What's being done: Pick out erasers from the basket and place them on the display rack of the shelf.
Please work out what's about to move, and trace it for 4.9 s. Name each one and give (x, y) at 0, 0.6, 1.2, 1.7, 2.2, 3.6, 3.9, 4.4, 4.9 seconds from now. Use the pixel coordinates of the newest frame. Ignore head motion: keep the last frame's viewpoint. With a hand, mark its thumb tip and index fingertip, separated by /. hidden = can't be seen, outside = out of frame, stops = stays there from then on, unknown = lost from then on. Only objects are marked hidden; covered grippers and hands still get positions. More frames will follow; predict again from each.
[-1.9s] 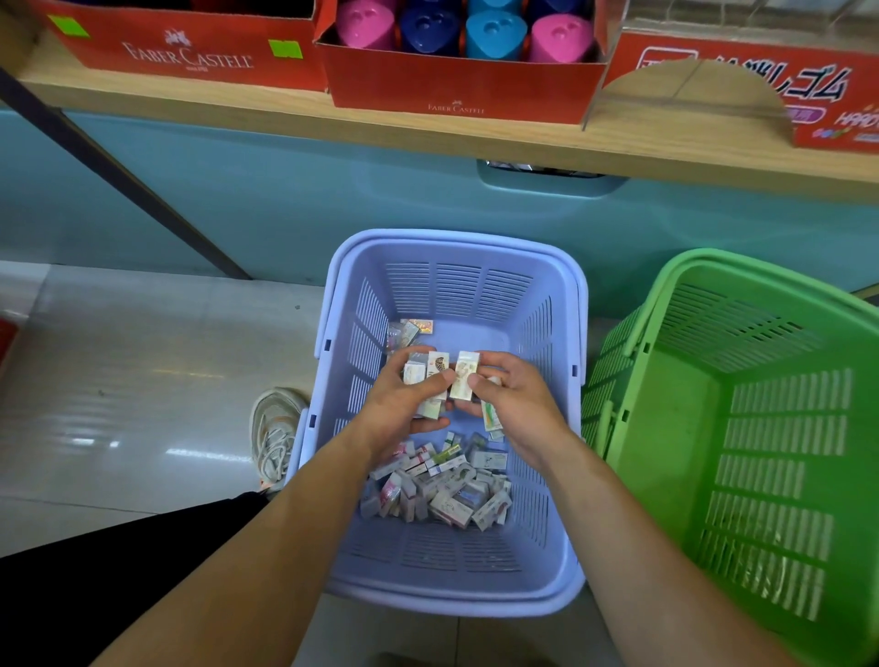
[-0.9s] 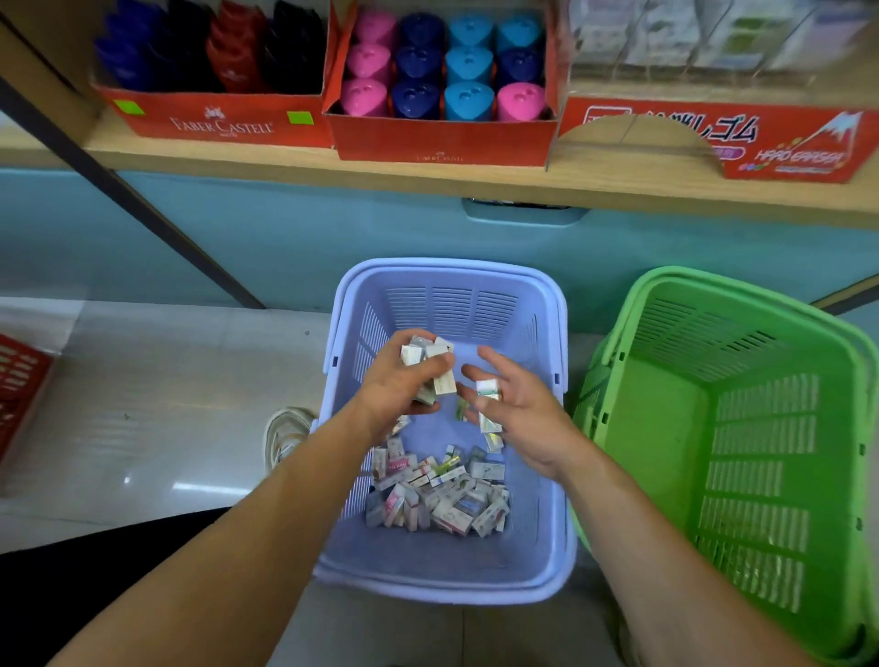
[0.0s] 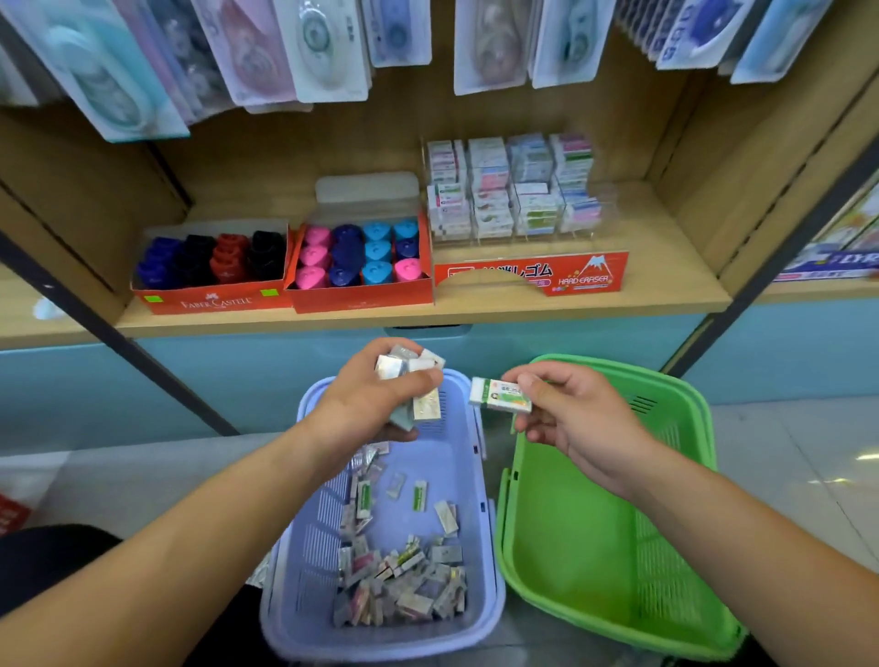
bunch of white and silvery erasers: (407, 378) (374, 267) (356, 251) (353, 255) (362, 265) (406, 247) (401, 247) (389, 255) (392, 249)
white eraser with green stripe: (500, 395) (474, 214) (448, 193) stops
white and yellow eraser: (426, 392) (392, 275) (374, 258) (378, 250) (402, 249) (523, 185) stops
white eraser with brown picture: hidden hidden hidden hidden hidden (425, 241) (426, 241) (500, 238) (492, 193)
left hand: (439, 373)/(426, 356) (404, 251)/(390, 240) (382, 236)/(368, 226) (369, 223)/(369, 226) (395, 255)/(383, 236) (436, 245)/(424, 217) (440, 249)/(425, 222) (421, 265)/(409, 222) (425, 258)/(411, 217)
right hand: (519, 384)/(503, 384) (486, 216)/(484, 200) (458, 195)/(454, 184) (383, 263)/(377, 247) (422, 258)/(415, 236) (525, 186)/(518, 177) (431, 237)/(426, 234) (494, 229)/(489, 213) (509, 182)/(505, 173)

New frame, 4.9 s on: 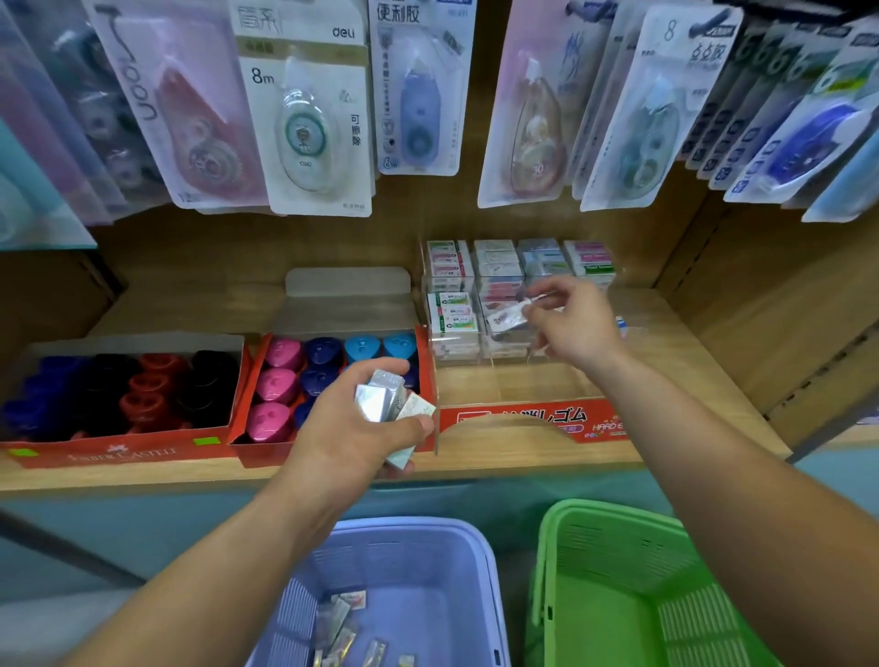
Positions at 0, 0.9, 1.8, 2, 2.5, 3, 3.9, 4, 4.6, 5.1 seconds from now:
bunch of white and silvery erasers: (389, 408) (385, 412) (396, 412) (412, 409) (393, 401) (404, 396) (407, 400) (406, 401) (413, 395) (404, 392)
pale mint eraser: (409, 429) (411, 436) (522, 386) (569, 322) (551, 292) (549, 299) stops
white eraser with tan picture: hidden hidden hidden hidden (416, 418) (429, 414) (496, 410) (511, 403) (536, 310) (502, 314)
left hand: (435, 423)/(416, 363) (435, 425)/(420, 377) (426, 428)/(427, 376) (444, 422)/(444, 388) (426, 412)/(425, 392) (435, 412)/(435, 377) (448, 418)/(438, 395) (448, 417)/(438, 395) (455, 401)/(422, 378) (441, 403)/(424, 382)
right hand: (529, 304)/(525, 293) (434, 413)/(425, 420) (536, 383)/(546, 371) (585, 327)/(595, 310) (560, 284)/(569, 282) (436, 393)/(431, 382) (497, 399)/(486, 374) (511, 396)/(506, 369) (549, 306)/(554, 293) (523, 299)/(517, 290)

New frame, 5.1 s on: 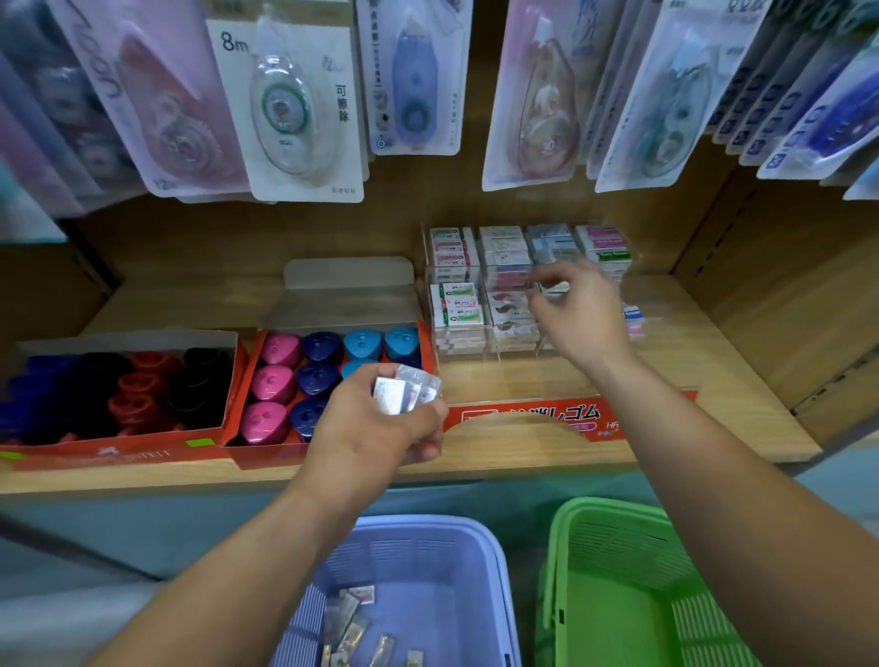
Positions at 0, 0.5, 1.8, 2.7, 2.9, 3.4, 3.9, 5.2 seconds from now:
bunch of white and silvery erasers: (405, 392) (404, 397) (382, 388) hidden hidden hidden hidden hidden
clear-wrapped bluish eraser: hidden (437, 401) (456, 291) stops
light blue and white eraser: (389, 396) (385, 401) (377, 397) (413, 381) (423, 387) (575, 353) (572, 306) (569, 305)
clear-wrapped eraser with green label: hidden hidden hidden (378, 377) (384, 381) (430, 391) (443, 384) (457, 343)
left hand: (445, 405)/(427, 381) (448, 418)/(432, 383) (408, 401)/(395, 360) (414, 415)/(402, 356) (418, 409)/(406, 358) (445, 402)/(454, 372) (452, 394)/(430, 373) (423, 375)/(407, 323)
right hand: (533, 289)/(527, 280) (457, 390)/(449, 376) (475, 277)/(463, 273) (436, 354)/(423, 345) (438, 376)/(436, 362) (591, 358)/(595, 344) (590, 298)/(583, 291) (482, 361)/(470, 329)

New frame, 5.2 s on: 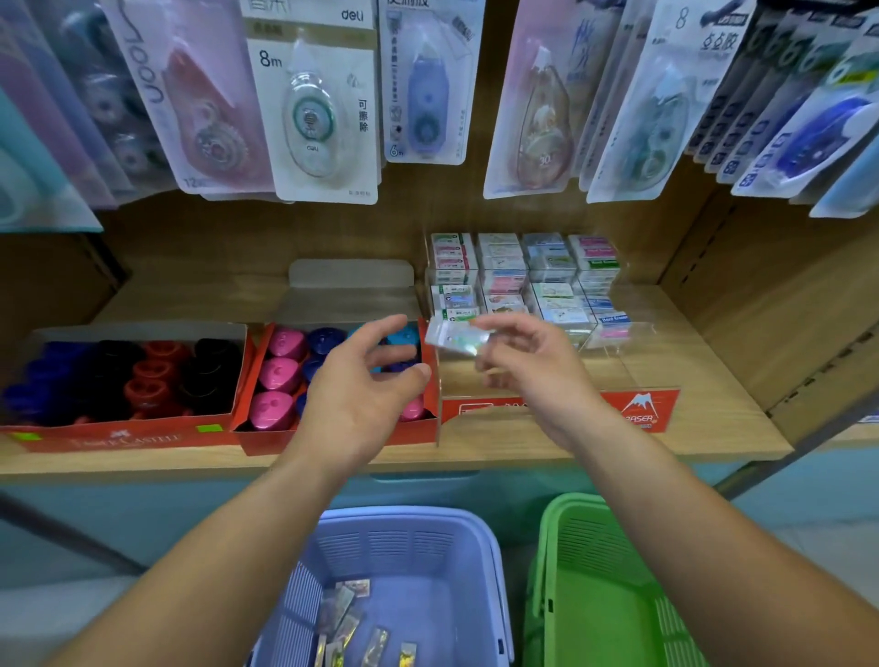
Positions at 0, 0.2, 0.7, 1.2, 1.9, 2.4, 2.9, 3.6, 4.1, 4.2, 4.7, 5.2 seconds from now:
lavender shopping basket: (387, 616) (387, 616) (387, 616) (387, 616) outside outside outside outside outside outside outside outside
clear-wrapped eraser with green label: (457, 337) (466, 280) (452, 292) (458, 313) stops
left hand: (425, 366)/(411, 317) (399, 372)/(399, 348) (398, 390)/(398, 372) (326, 638)/(334, 577) outside/(242, 616) outside/(241, 616) outside/(242, 614) outside/(241, 616) outside/(243, 616) outside/(244, 615) outside/(242, 617) outside
right hand: (479, 355)/(469, 325) (493, 284)/(482, 261) (471, 288)/(472, 279) (447, 588)/(441, 567) (315, 643)/(336, 585) (314, 645)/(330, 614) (319, 641)/(330, 599) outside/(353, 638) outside outside outside outside

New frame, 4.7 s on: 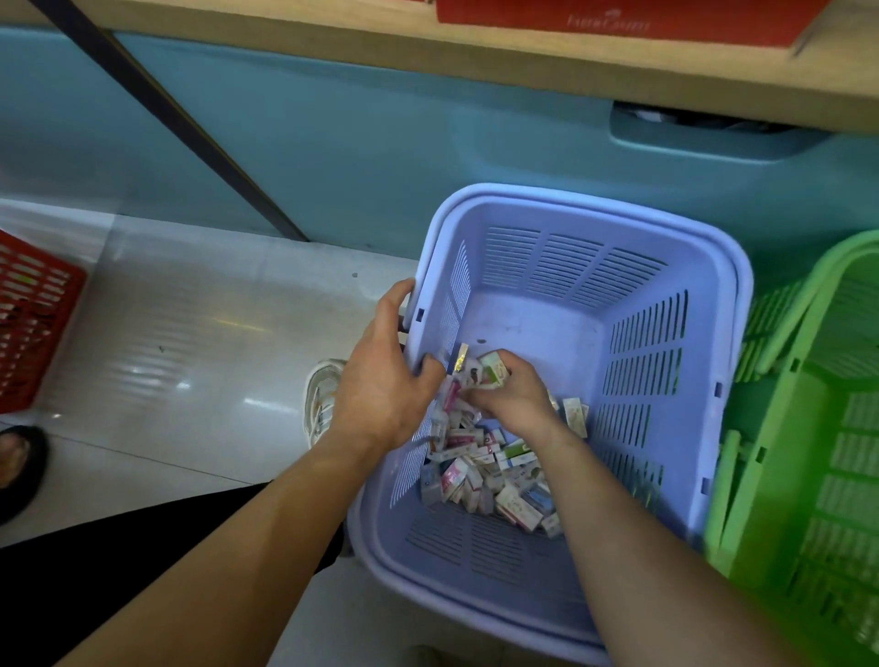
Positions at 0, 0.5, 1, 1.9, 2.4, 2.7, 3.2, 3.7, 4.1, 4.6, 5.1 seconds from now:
lavender shopping basket: (552, 413) (549, 440) stops
bunch of green, white and pink erasers: (485, 371) (596, 419) outside (797, 359) (744, 344) (719, 369) (646, 352) (631, 369) (611, 354) (762, 307) outside
clear-wrapped lilac eraser: hidden hidden hidden hidden outside (853, 386) (783, 384) (805, 395) (768, 400) outside hidden
pale green and cream eraser: hidden hidden hidden (875, 353) (818, 379) (784, 390) (717, 382) (689, 386) (645, 355) (807, 323) outside
left hand: (435, 352)/(409, 278) (546, 384)/(541, 381) outside/(849, 508) (744, 364)/(741, 342) (700, 340)/(748, 305) (698, 387)/(755, 320) (646, 373)/(656, 323) (658, 361)/(657, 330) (675, 327)/(647, 321) outside/(824, 276) outside
right hand: (465, 400)/(474, 380) (537, 470)/(573, 411) outside (866, 323)/(811, 320) (814, 345)/(813, 326) (777, 350)/(756, 341) (728, 373)/(736, 349) (714, 388)/(740, 380) (757, 373)/(721, 347) outside unknown

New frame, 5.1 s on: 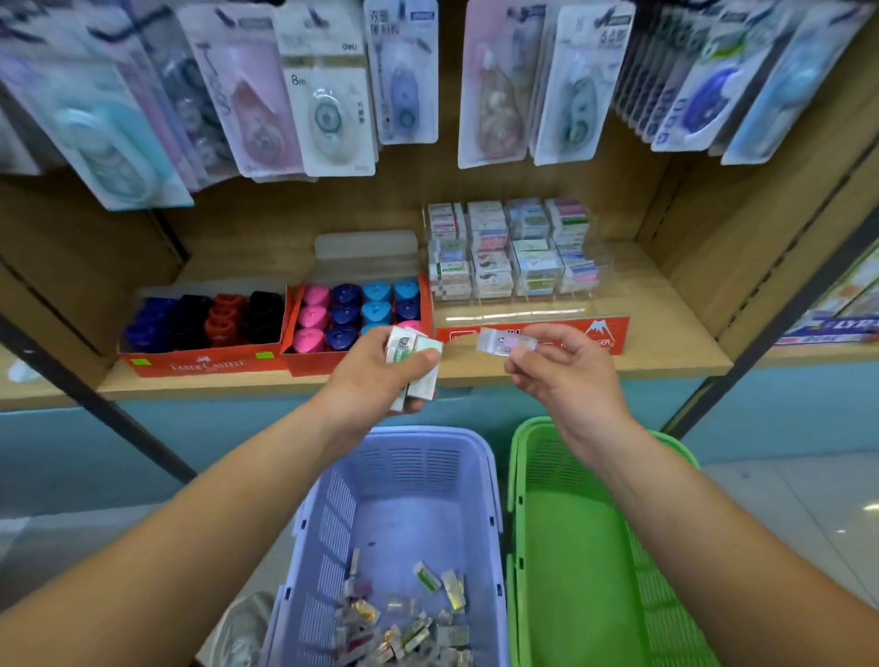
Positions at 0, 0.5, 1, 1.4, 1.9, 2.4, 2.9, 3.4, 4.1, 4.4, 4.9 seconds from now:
bunch of green, white and pink erasers: (409, 364) (429, 328) (396, 324) (378, 328) (385, 341) (393, 332) (413, 324) stops
clear-wrapped lilac eraser: (505, 342) (525, 295) (454, 311) hidden hidden hidden hidden hidden hidden hidden hidden
pale green and cream eraser: (426, 367) (441, 321) (408, 315) (388, 320) (394, 330) (438, 316) (483, 292) (535, 227) (517, 233) stops
clear-wrapped pink and purple eraser: hidden hidden hidden hidden hidden (409, 334) (427, 325) (431, 321) (429, 316) (434, 312) (450, 310)
left hand: (433, 353)/(421, 351) (448, 313)/(438, 307) (417, 307)/(406, 304) (396, 312)/(387, 310) (405, 320)/(405, 322) (411, 311)/(413, 317) (432, 314)/(426, 311) (438, 311)/(434, 306) (437, 309)/(435, 308) (441, 315)/(439, 297) (436, 310)/(438, 296)
right hand: (512, 353)/(520, 334) (536, 299)/(540, 285) (455, 304)/(454, 297) (471, 303)/(462, 289) (401, 348)/(405, 313) (446, 321)/(437, 299) (502, 304)/(505, 287) (551, 223)/(560, 217) (529, 238)/(526, 236) (438, 304)/(437, 289) (455, 310)/(455, 296)

